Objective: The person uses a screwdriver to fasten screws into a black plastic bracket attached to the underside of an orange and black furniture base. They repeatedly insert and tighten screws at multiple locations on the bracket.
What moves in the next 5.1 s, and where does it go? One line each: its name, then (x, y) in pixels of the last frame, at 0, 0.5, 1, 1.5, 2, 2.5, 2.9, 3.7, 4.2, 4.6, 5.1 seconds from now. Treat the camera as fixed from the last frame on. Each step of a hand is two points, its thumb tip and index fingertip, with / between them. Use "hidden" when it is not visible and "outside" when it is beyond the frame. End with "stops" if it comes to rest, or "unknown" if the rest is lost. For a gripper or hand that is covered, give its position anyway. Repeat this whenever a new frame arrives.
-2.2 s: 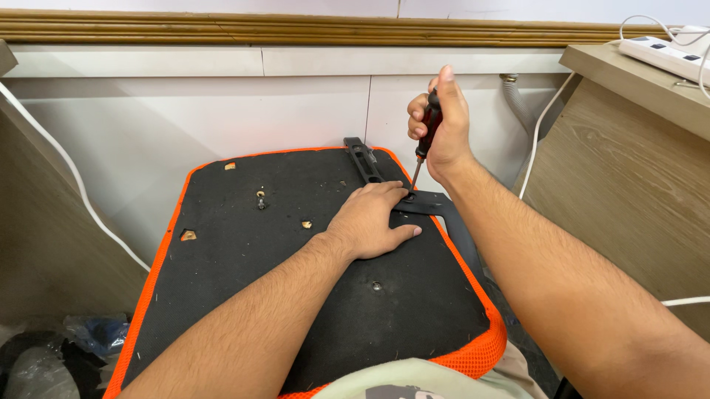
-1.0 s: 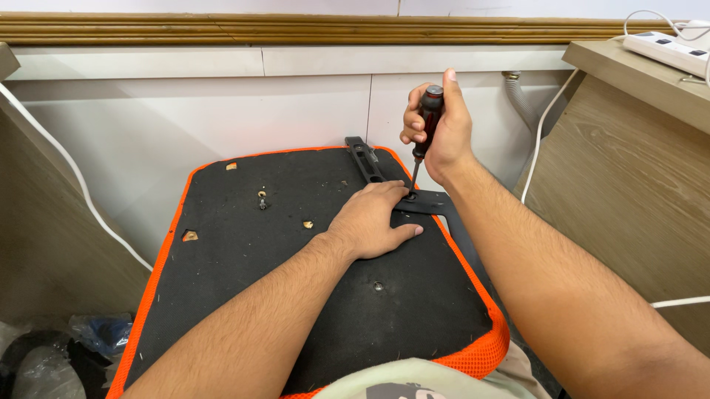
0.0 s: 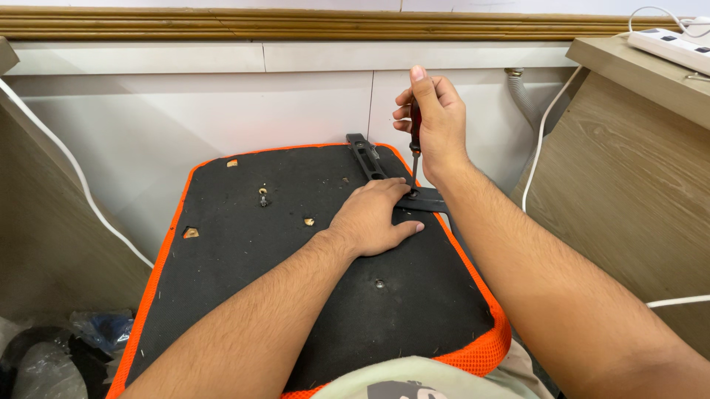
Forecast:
red and black screwdriver: (416, 127) (417, 129) (410, 131) (414, 131) (412, 119) (416, 124) (392, 129) (431, 134) (368, 188) (362, 172) (379, 149)
orange and black chair seat with armrest bracket: (313, 264) (313, 264) (313, 264) (313, 264) (313, 264) (313, 264) (313, 264) (313, 264) (315, 264) (326, 266) (331, 260)
left hand: (419, 227)/(405, 187) (403, 209)/(400, 185) (407, 211)/(403, 189) (413, 218)/(401, 191) (412, 216)/(401, 187) (375, 194)/(386, 179) (293, 130)/(291, 126) (254, 189)/(254, 190) (200, 187)/(200, 193) (217, 180)/(218, 185) (251, 176)/(248, 176)
right hand: (421, 69)/(413, 93) (433, 69)/(404, 88) (407, 87)/(403, 83) (409, 92)/(403, 90) (399, 114)/(399, 127) (405, 141)/(401, 156) (391, 157)/(393, 169) (397, 142)/(396, 147) (371, 175)/(376, 174) (383, 169)/(392, 167) (380, 134)/(387, 152)

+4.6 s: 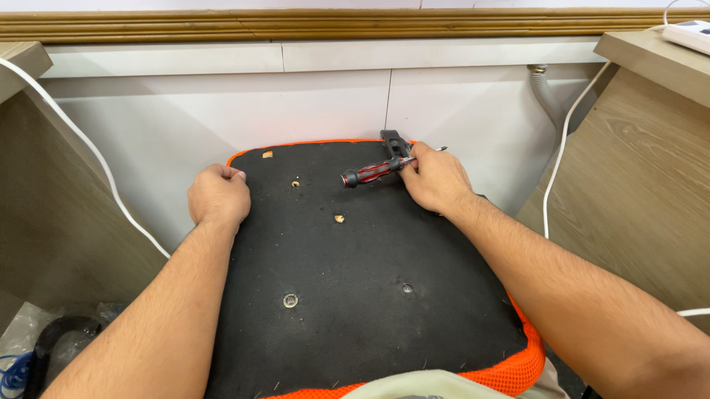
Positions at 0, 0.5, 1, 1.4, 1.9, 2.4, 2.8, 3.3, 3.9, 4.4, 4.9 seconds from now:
red and black screwdriver: (383, 168) (402, 145) (419, 165) (411, 168) (382, 160) (361, 157) (362, 131) (353, 127) (355, 127) (344, 130) (334, 139)
small metal screw: hidden hidden (301, 176) (303, 169) (308, 163) (309, 159) (309, 164) (306, 167) (294, 168) (296, 168) (300, 173)
left hand: (240, 177)/(241, 182) (272, 172)/(270, 173) (295, 176)/(296, 166) (298, 175)/(303, 164) (305, 173)/(302, 157) (301, 172)/(290, 145) (298, 174)/(288, 144) (299, 179)/(297, 168) (290, 182)/(290, 174) (293, 182)/(292, 174) (296, 185)/(294, 175)
right hand: (405, 165)/(414, 163) (403, 130)/(410, 148) (376, 150)/(350, 167) (369, 152)/(347, 166) (343, 149)/(329, 148) (324, 143)/(310, 145) (318, 141)/(310, 167) (315, 147)/(317, 161) (310, 148)/(312, 161) (304, 153)/(310, 165) (301, 160)/(309, 175)

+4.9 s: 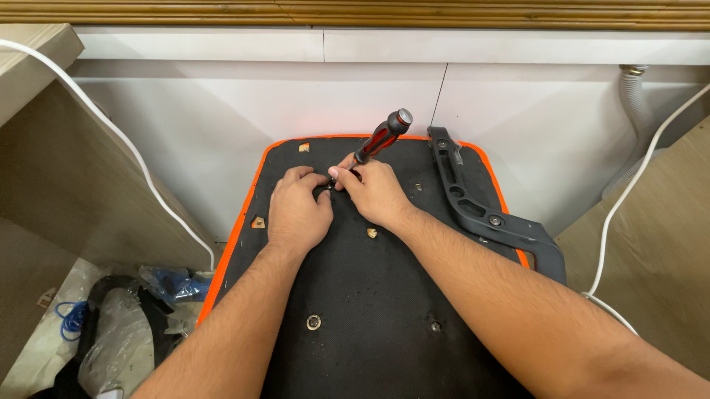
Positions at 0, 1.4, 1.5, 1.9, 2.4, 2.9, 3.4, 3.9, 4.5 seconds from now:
red and black screwdriver: (372, 146) (344, 128) (343, 128) (339, 130) (337, 133) (341, 129) (341, 133) (346, 126) (322, 131)
left hand: (325, 195)/(324, 181) (341, 199)/(333, 177) (340, 201)/(330, 180) (352, 216)/(338, 178) (363, 225)/(338, 174) stops
right hand: (333, 170)/(340, 184) (320, 164)/(332, 174) (321, 164)/(333, 175) (321, 163)/(324, 165) (324, 164)/(324, 170) (323, 162)/(327, 169) (324, 162)/(329, 171) (329, 161)/(333, 172) (323, 166)/(322, 160)

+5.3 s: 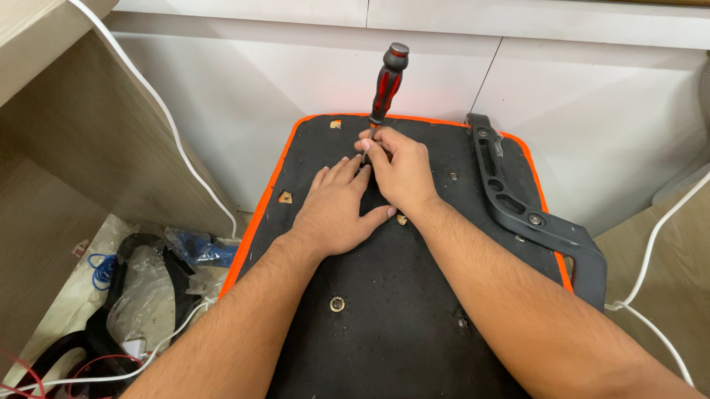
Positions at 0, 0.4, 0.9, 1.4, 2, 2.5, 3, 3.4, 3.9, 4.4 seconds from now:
red and black screwdriver: (382, 104) (383, 111) (390, 113) (423, 127) (424, 128) (426, 128) (430, 128) (427, 132) (425, 142) (432, 159)
left hand: (392, 212)/(366, 158) (393, 212)/(366, 158) (392, 212)/(367, 161) (388, 207)/(369, 173) (377, 188)/(359, 156) (367, 183)/(365, 170) (367, 183)/(370, 178) (369, 180)/(366, 175) (369, 177)/(369, 175) (366, 172)/(365, 171)
right hand: (363, 142)/(363, 140) (362, 143)/(364, 144) (365, 145)/(370, 148) (380, 134)/(384, 137) (387, 138)/(387, 147) (386, 140)/(385, 149) (390, 139)/(393, 136) (413, 124)/(404, 123) (414, 136)/(429, 119) (435, 149)/(443, 140)

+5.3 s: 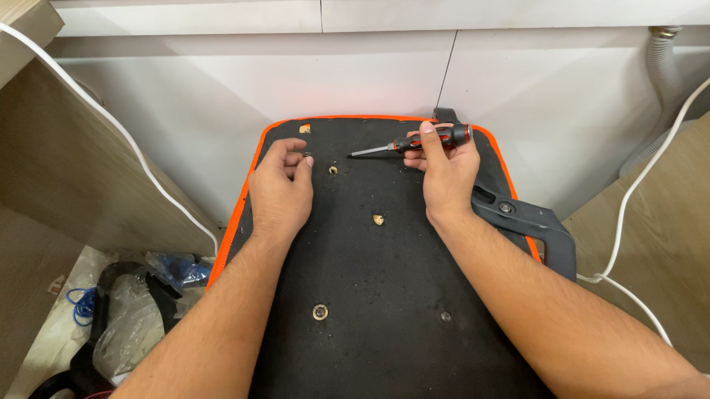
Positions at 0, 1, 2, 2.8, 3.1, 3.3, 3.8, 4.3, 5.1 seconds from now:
red and black screwdriver: (415, 142) (407, 144) (400, 136) (335, 70) (335, 69) (330, 68) (316, 61) stops
small metal screw: (306, 155) (303, 128) (307, 124) (304, 115) stops
left hand: (307, 161)/(304, 150) (302, 136)/(300, 128) (305, 133)/(309, 119) (317, 138)/(289, 100) stops
right hand: (427, 124)/(425, 131) (415, 131)/(414, 139) (418, 120)/(415, 123) (337, 50)/(349, 52) (335, 50)/(350, 51) (326, 49)/(341, 35) (314, 53)/(301, 7) (305, 46)/(295, 5) (303, 45)/(305, 9)

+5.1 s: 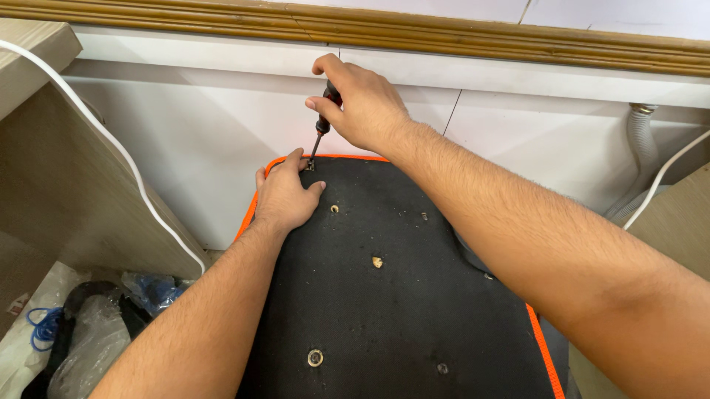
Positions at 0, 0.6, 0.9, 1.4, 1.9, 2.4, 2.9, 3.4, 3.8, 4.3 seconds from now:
red and black screwdriver: (325, 117) (325, 117) (322, 117) (321, 112) (329, 112) (321, 110) (315, 115) (314, 107) stops
left hand: (320, 187)/(297, 151) (320, 187)/(300, 152) (320, 187)/(301, 152) (321, 188)/(302, 153) (321, 190)/(302, 151) (319, 189)/(300, 152) (326, 190)/(316, 147) (295, 139)/(289, 137) (323, 94)/(296, 102) (316, 102)/(301, 92)
right hand: (318, 105)/(323, 74) (319, 104)/(324, 71) (311, 104)/(316, 70) (313, 102)/(314, 54) (313, 100)/(335, 61) (313, 97)/(313, 50) (305, 105)/(302, 53) (299, 106)/(313, 91) (313, 109)/(316, 91) (313, 109)/(313, 93)

